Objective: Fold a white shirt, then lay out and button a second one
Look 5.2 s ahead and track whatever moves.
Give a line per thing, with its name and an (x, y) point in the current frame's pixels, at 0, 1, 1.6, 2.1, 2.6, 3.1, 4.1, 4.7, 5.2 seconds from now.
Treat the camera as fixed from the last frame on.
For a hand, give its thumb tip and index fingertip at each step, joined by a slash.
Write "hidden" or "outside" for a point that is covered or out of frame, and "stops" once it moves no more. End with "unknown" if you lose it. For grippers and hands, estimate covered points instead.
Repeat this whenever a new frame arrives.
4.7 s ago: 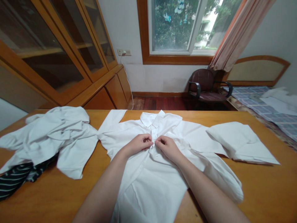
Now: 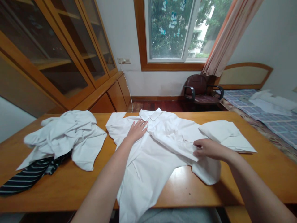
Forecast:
white button-up shirt: (151, 152) (152, 150) (154, 149) (154, 145) (155, 144) (153, 142) (155, 143) (153, 142) (154, 136)
left hand: (146, 128)/(147, 122) (145, 126)/(147, 119) (140, 124)/(142, 126) (136, 138)/(136, 132) (125, 140)/(118, 133) (114, 142)/(103, 132) (145, 159)/(145, 143) (133, 165)/(129, 162) (149, 173)/(140, 152)
right hand: (195, 153)/(197, 153) (171, 139)/(168, 134) (173, 136)/(170, 131) (172, 130)/(169, 126) (181, 145)/(183, 139) (187, 135)/(186, 133) (177, 169)/(173, 162) (170, 161)/(171, 163) (185, 128)/(185, 130)

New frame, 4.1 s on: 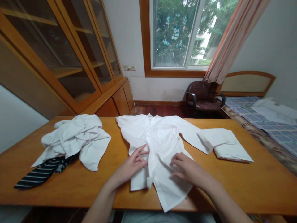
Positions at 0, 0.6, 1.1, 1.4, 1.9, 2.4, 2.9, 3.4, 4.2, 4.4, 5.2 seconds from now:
white button-up shirt: (155, 148) (153, 147) (155, 142) (154, 142) (155, 143) (156, 139) (152, 148) (153, 153) (153, 154) stops
left hand: (145, 162)/(146, 147) (134, 167)/(131, 165) (148, 176)/(141, 156) (146, 173)/(149, 166) (139, 164)/(144, 166) (133, 154)/(135, 158) (120, 162)/(109, 169) (141, 153)/(140, 150) (141, 155)/(142, 156) (142, 161)/(144, 159) (144, 142)/(145, 144)
right hand: (174, 173)/(171, 167) (168, 165)/(169, 168) (182, 136)/(182, 137) (175, 147)/(174, 145) (189, 165)/(181, 156) (185, 149)/(182, 149) (190, 161)/(188, 162) (179, 151)/(176, 151) (172, 160)/(176, 163) (172, 163)/(172, 160) (151, 159)/(153, 157)

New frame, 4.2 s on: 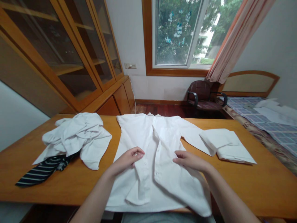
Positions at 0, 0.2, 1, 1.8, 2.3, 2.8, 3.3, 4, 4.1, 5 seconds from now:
left hand: (142, 155)/(143, 155) (143, 161)/(145, 159) (145, 142)/(146, 143) (146, 139)/(149, 138) (146, 138)/(147, 138) (149, 139)/(150, 140) (148, 139)/(149, 140) (151, 137)/(150, 140) stops
right hand: (174, 161)/(178, 163) (173, 163)/(173, 160) (153, 159)/(154, 157) (155, 147)/(155, 149) (151, 143)/(153, 141) (154, 139)/(152, 141) (154, 139)/(152, 141) (156, 137)/(154, 138) stops

